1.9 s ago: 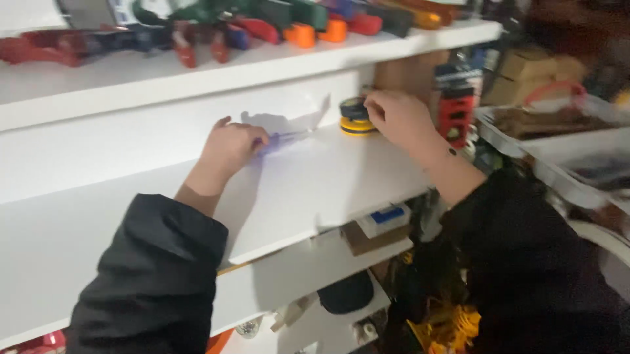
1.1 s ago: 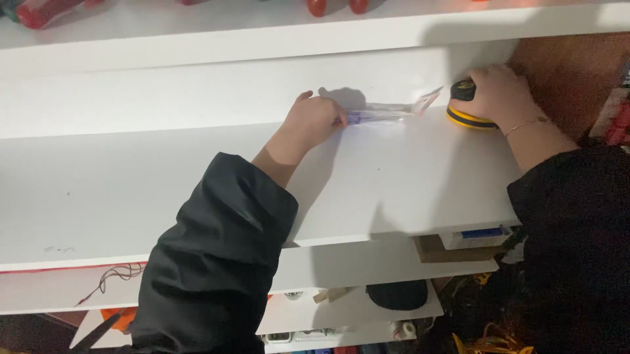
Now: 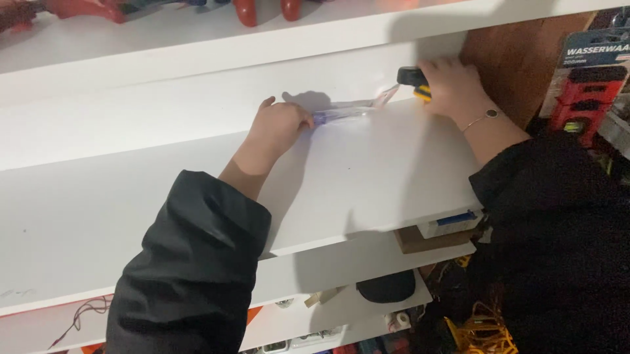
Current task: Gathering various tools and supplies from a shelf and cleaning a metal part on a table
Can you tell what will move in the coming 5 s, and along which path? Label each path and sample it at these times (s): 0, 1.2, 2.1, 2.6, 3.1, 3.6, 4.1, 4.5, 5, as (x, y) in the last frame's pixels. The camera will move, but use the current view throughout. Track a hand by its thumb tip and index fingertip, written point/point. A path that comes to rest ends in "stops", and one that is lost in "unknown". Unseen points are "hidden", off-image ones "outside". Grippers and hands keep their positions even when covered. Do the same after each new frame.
clear packet of purple screwdrivers: (343, 112) (330, 132) hidden hidden hidden hidden hidden hidden hidden
round yellow tape measure: (425, 93) (470, 166) outside hidden hidden hidden hidden hidden hidden
black tape measure: (411, 76) (537, 125) outside hidden hidden hidden hidden hidden hidden
small round orange tape case: hidden (499, 217) outside outside outside hidden hidden hidden hidden
left hand: (301, 123)/(308, 129) (286, 155)/(306, 147) unknown
right hand: (426, 99)/(425, 73) (498, 159)/(505, 143) outside unknown

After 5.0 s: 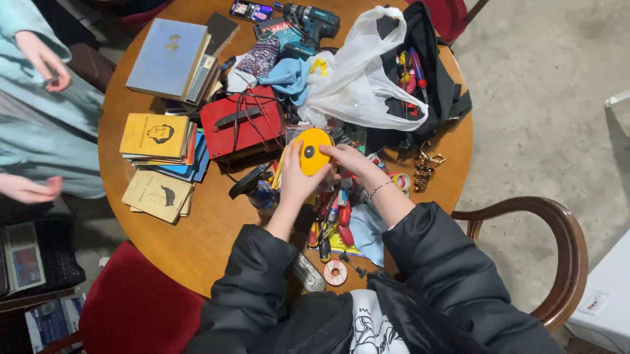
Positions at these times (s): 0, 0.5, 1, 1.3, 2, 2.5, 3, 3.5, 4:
round yellow tape measure: (312, 151) (297, 148) stops
black tape measure: (352, 144) (341, 138) hidden hidden hidden hidden hidden hidden hidden
small round orange tape case: (354, 177) (331, 162) (378, 194) stops
round-backed wooden chair with red seat: (497, 256) (497, 256) (497, 256) (497, 256) (464, 260) (480, 290) (501, 312) (446, 234) (446, 234)
left hand: (331, 168)/(301, 140) (319, 156)/(286, 140) (325, 200)/(308, 177) (334, 279)/(323, 256) outside outside/(401, 340) (370, 329)/(361, 300) (319, 325)/(304, 302) (343, 271)/(335, 253)
right hand: (313, 148)/(323, 155) (329, 167)/(340, 158) (381, 213)/(388, 193) (451, 253)/(466, 232) (521, 291)/(519, 295) (574, 348)/(571, 353) (600, 338)/outside (399, 266)/(398, 243) (374, 218)/(368, 213)

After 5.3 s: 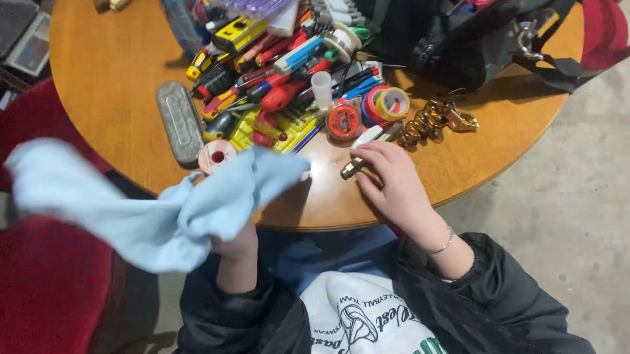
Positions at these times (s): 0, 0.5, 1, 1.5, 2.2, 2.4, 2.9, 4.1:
light blue cleaning cloth: (167, 206) (250, 213) (253, 266) (347, 206) (320, 167) (322, 183) (371, 156) (327, 151)
long silver metal tool: (369, 152) (375, 167) (391, 157) (351, 213) (359, 173) (345, 173) (391, 154) (326, 151)
left hand: (217, 178)/(198, 170) (287, 185)/(232, 165) (263, 238)/(218, 256) (331, 195)/(362, 176) (365, 197)/(358, 175) (348, 194)/(338, 224) (369, 211)/(362, 192) (320, 181)/(317, 154)
right hand: (359, 174)/(352, 155) (365, 164)/(363, 162) (373, 199)/(363, 190) (360, 282)/(358, 286) (358, 229)/(353, 196) (352, 211)/(344, 194) (396, 181)/(390, 166) (359, 141)/(341, 131)

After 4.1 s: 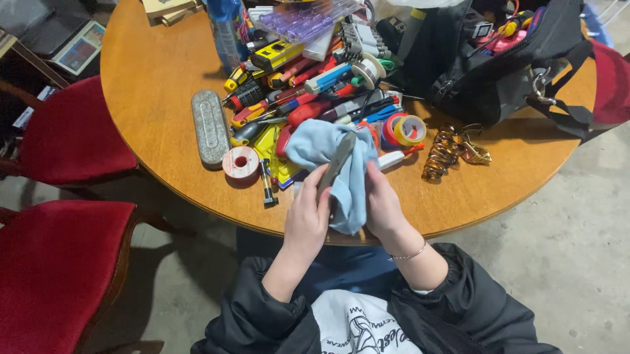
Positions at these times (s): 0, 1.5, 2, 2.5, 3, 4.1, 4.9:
light blue cleaning cloth: (337, 165) (348, 160) (345, 167) (344, 171) (338, 183) (339, 198) (367, 195)
long silver metal tool: (336, 165) (346, 172) (347, 181) (340, 182) (323, 180) (335, 190) (366, 180)
left hand: (328, 190)/(328, 165) (340, 195)/(337, 174) (332, 201)/(337, 185) (334, 197)/(328, 190) (319, 195)/(292, 178) (333, 207)/(322, 196) (345, 209)/(333, 199)
right hand: (368, 159)/(352, 149) (361, 160)/(364, 144) (358, 166)/(359, 151) (358, 169)/(358, 152) (359, 176)/(341, 164) (340, 208)/(343, 203) (360, 197)/(364, 184)

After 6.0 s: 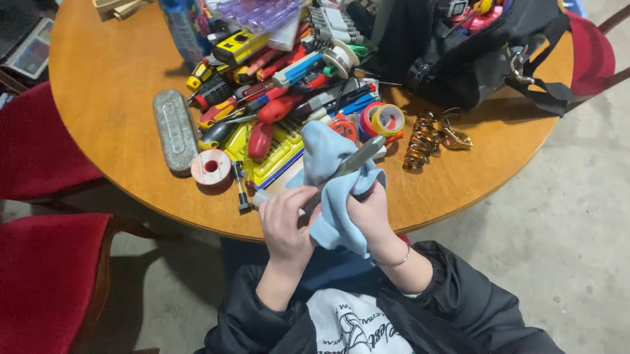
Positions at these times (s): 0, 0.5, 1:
light blue cleaning cloth: (340, 187) (341, 188) (355, 185)
right hand: (344, 194)/(352, 179) (342, 192)/(349, 177) (364, 176)/(367, 171)

